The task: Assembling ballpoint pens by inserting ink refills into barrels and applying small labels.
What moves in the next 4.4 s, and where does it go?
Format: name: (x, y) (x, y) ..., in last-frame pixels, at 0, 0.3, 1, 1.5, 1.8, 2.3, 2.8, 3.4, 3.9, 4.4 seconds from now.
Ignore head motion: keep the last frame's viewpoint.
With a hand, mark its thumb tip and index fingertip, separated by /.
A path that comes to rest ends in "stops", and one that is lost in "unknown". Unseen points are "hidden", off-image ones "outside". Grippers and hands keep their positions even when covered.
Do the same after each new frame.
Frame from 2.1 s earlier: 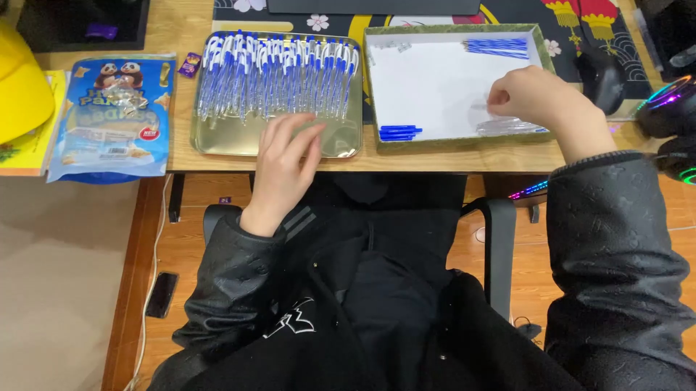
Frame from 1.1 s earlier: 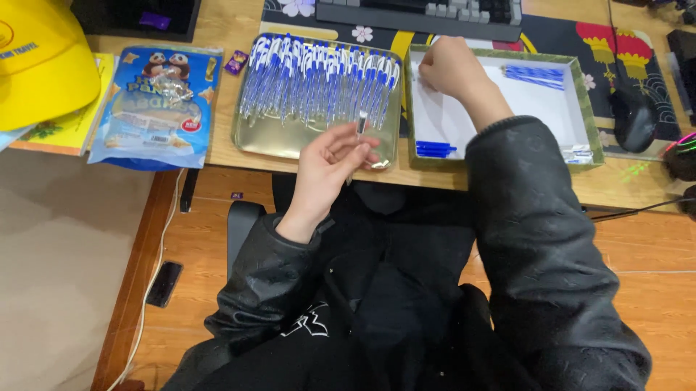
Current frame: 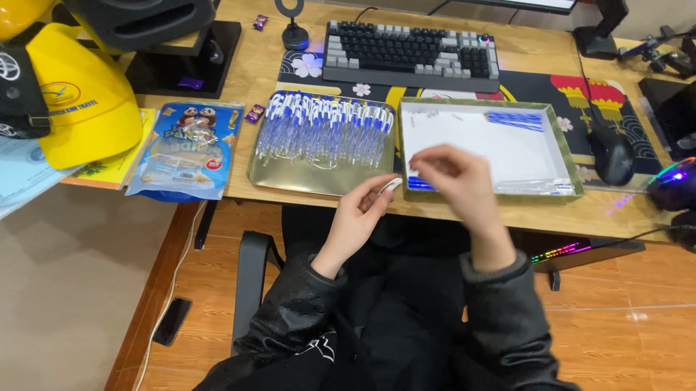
clear pen barrel with white clip: (382, 191) (392, 217) (395, 213) (402, 209) (406, 208) (404, 211) (399, 227) (399, 234) (392, 227) (395, 228)
thin blue ink refill: hidden hidden hidden hidden hidden (510, 85) (506, 181) (456, 205) (421, 212) hidden
left hand: (391, 192)/(397, 175) (406, 219)/(408, 207) (405, 217)/(408, 208) (411, 213)/(416, 204) (414, 212)/(418, 203) (416, 214)/(420, 201) (416, 225)/(419, 217) (419, 233)/(421, 223) (411, 223)/(414, 214) (416, 222)/(421, 214)
right hand: (411, 165)/(409, 156) (418, 208)/(419, 201) (478, 126)/(474, 126) (507, 130)/(514, 129) (509, 123)/(507, 127) (504, 96)/(502, 81) (492, 186)/(487, 180) (453, 208)/(455, 195) (436, 203)/(433, 193) (432, 177)/(430, 171)

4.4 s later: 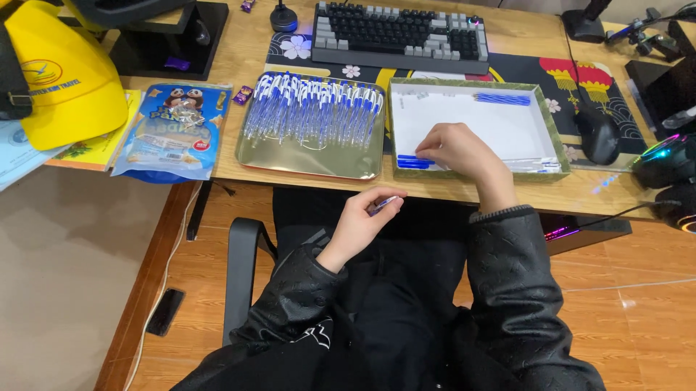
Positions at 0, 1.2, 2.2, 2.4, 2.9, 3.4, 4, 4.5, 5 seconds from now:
clear pen barrel with white clip: (381, 205) (383, 212) (386, 216) (387, 216) (389, 218) (391, 216) (384, 204) stops
left hand: (401, 199)/(406, 191) (406, 209)/(410, 198) (409, 217)/(409, 207) (409, 217)/(410, 207) (411, 217)/(413, 207) (413, 220)/(409, 199) (397, 207)/(401, 192) (398, 207)/(397, 198) (395, 204)/(392, 189)
right hand: (418, 157)/(416, 151) (412, 214)/(416, 207) (431, 207)/(427, 203) (430, 204)/(428, 201) (421, 208)/(419, 202) (410, 212)/(409, 207) (422, 201)/(416, 199) (448, 199)/(435, 190) (428, 205)/(420, 192)

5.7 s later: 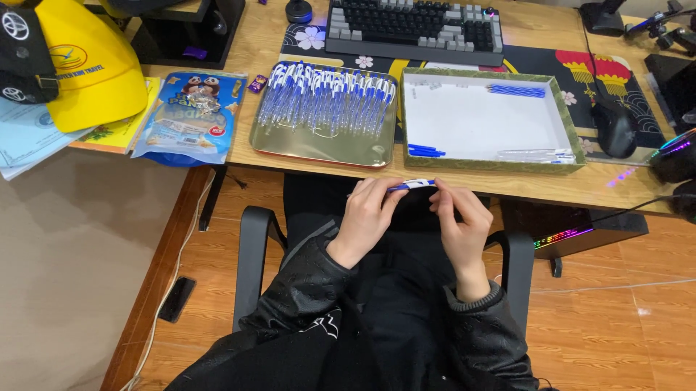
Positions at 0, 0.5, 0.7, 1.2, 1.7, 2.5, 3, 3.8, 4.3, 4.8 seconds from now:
clear pen barrel with white clip: (393, 188) (391, 189) (391, 191) (387, 191) (379, 172) (311, 100) hidden hidden hidden hidden
clear pen barrel with white clip: hidden hidden hidden hidden hidden hidden hidden (527, 142) (493, 89) (359, 149)
left hand: (407, 190)/(403, 182) (409, 191)/(407, 179) (407, 194)/(405, 184) (405, 192)/(405, 182) (386, 174)/(385, 166) (319, 107)/(322, 100) (348, 96)/(328, 84) (367, 106)/(366, 106) (396, 129)/(400, 139) (353, 129)/(367, 129)
right hand: (446, 192)/(437, 178) (449, 191)/(439, 175) (455, 192)/(442, 177) (439, 197)/(429, 183) (463, 192)/(453, 176) (461, 183)/(449, 177) (513, 107)/(514, 122) (508, 137)/(507, 143) (480, 98)/(480, 86) (403, 106)/(402, 91)

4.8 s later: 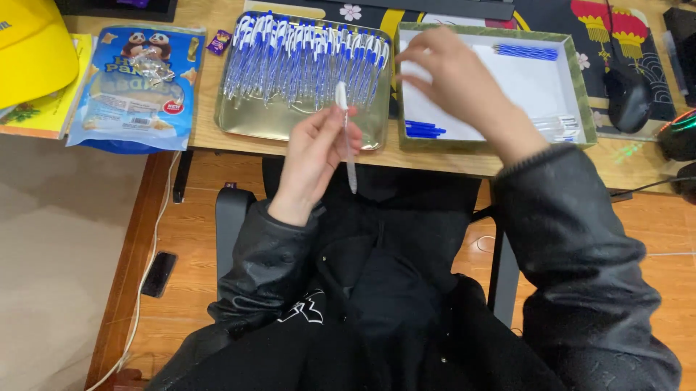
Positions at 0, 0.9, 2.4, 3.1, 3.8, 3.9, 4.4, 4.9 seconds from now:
clear pen barrel with white clip: (347, 137) (366, 142) (367, 162) (367, 153) (379, 155) (380, 160) (375, 167) (373, 176)
thin blue ink refill: hidden hidden hidden hidden hidden hidden (525, 30) (470, 116)
left hand: (340, 114)/(357, 111) (372, 142)/(366, 141) (386, 161)/(375, 158) (383, 151)/(374, 151) (390, 157)/(394, 135) (393, 163)/(397, 147) (388, 170)/(395, 151) (396, 172)/(400, 163)
right hand: (399, 80)/(398, 61) (421, 78)/(411, 68) (390, 155)/(392, 145) (512, 67)/(521, 69) (513, 59)/(520, 62) (507, 58)/(519, 61) (538, 26)/(518, 25) (448, 126)/(447, 123)

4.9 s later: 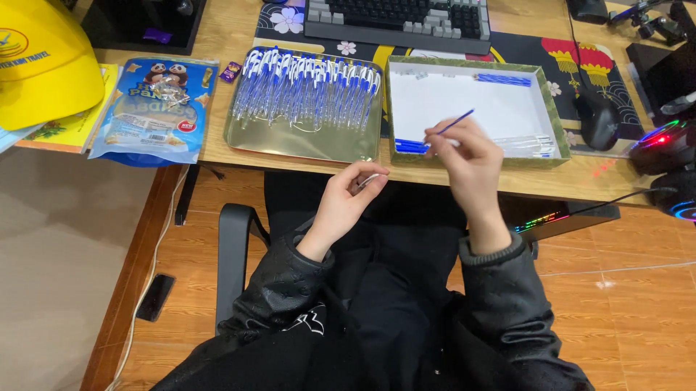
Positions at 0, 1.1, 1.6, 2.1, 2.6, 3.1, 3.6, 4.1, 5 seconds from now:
clear pen barrel with white clip: (365, 181) (372, 179) (371, 181) (369, 179) (355, 175) (356, 169) (358, 170) (362, 171) (370, 188)
thin blue ink refill: (448, 126) (431, 139) (428, 142) (410, 148) hidden hidden hidden hidden hidden
blue pen plunger: hidden hidden hidden hidden hidden hidden (410, 135) (401, 158) (405, 176)
left hand: (386, 178)/(389, 170) (390, 178)/(391, 163) (389, 182)/(390, 168) (388, 179)/(387, 165) (373, 168)/(376, 154) (374, 162)/(377, 151) (375, 166)/(379, 153) (376, 170)/(381, 156) (388, 185)/(390, 172)
right hand: (430, 135)/(429, 132) (415, 148)/(414, 140) (414, 150)/(414, 143) (391, 163)/(391, 160) (440, 97)/(436, 95) (407, 141)/(404, 136) (409, 142)/(411, 138) (407, 164)/(400, 155) (409, 176)/(404, 165)

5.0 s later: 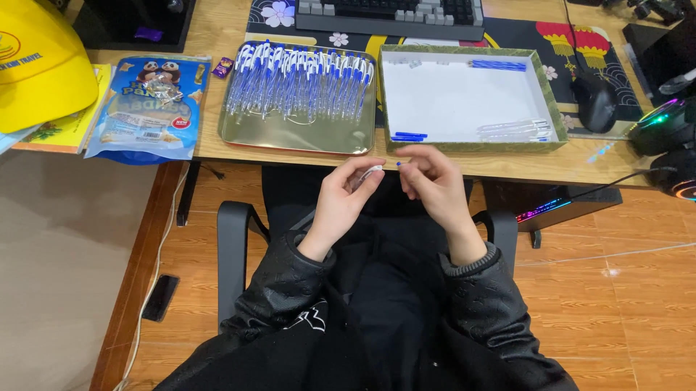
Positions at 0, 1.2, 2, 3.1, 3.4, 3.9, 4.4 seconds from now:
right hand: (403, 164)/(398, 153) (403, 164)/(401, 156) (393, 168)/(390, 163) (388, 171)/(389, 167) (405, 162)/(407, 156) (406, 167)/(400, 156) (422, 164)/(411, 153)

